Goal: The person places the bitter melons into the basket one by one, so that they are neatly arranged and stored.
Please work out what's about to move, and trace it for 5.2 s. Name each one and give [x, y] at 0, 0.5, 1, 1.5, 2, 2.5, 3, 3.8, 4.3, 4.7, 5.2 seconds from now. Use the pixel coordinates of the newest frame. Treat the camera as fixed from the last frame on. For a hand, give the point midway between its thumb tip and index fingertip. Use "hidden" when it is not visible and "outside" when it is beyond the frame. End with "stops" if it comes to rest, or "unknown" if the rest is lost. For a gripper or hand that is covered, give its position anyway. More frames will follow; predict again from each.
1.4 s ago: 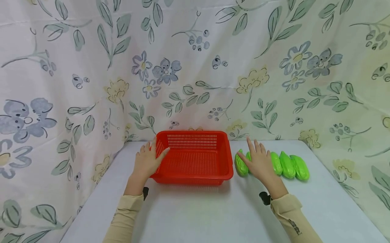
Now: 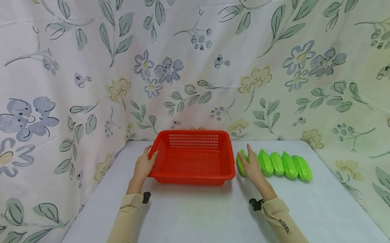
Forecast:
green bitter melon: [242, 165] [242, 165] [242, 165] [242, 165] [239, 160] [238, 160] [240, 158] [242, 152] [241, 149] [239, 145] [236, 142]
right hand: [245, 148] [242, 151] [241, 151] [241, 153] [240, 155] [240, 158] [243, 156] [246, 150] [245, 146] [244, 142] [240, 139]

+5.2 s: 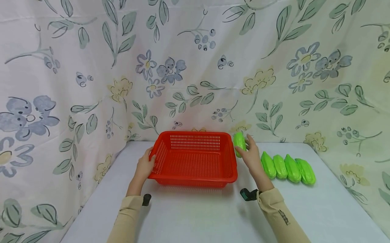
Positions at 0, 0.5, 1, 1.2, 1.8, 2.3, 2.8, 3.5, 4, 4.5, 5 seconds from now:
green bitter melon: [239, 144] [234, 141] [228, 138] [224, 137] [212, 137] [205, 135] [199, 134] [188, 136] [179, 138] [169, 142] [166, 150]
right hand: [243, 141] [237, 137] [231, 134] [227, 134] [214, 132] [207, 130] [200, 129] [189, 130] [179, 132] [170, 137] [166, 143]

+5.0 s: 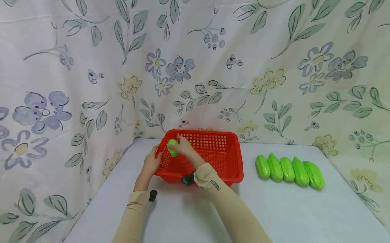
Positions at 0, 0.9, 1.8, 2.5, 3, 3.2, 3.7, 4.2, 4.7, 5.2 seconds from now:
green bitter melon: [173, 148] [172, 158] [172, 161] [172, 165] stops
right hand: [172, 141] [166, 155] [165, 160] [164, 162] [167, 160] [167, 160] [168, 160] [172, 155] [177, 148] unknown

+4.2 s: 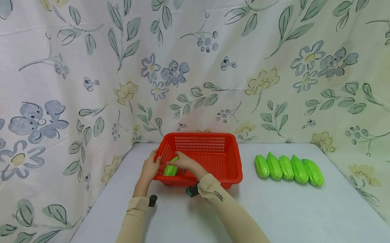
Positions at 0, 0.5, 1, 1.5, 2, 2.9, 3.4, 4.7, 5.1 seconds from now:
right hand: [170, 158] [174, 151] unknown

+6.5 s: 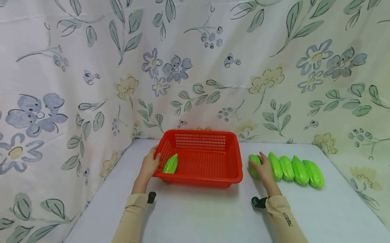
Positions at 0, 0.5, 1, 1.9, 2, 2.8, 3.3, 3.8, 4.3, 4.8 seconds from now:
green bitter melon: [255, 165] [255, 163] [255, 160] [255, 153] [255, 152] [250, 142] [246, 140] [240, 139] [237, 138] [234, 138]

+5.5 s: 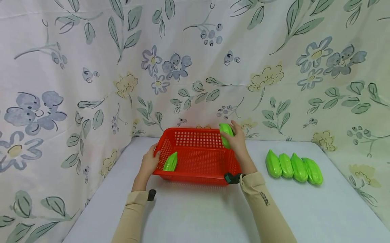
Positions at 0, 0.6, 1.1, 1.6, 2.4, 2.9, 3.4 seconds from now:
green bitter melon: [226, 136] [221, 135] [215, 134] [208, 135] [199, 137] [190, 141] [184, 146]
right hand: [227, 126] [221, 125] [215, 125] [208, 126] [198, 128] [190, 132] [182, 137]

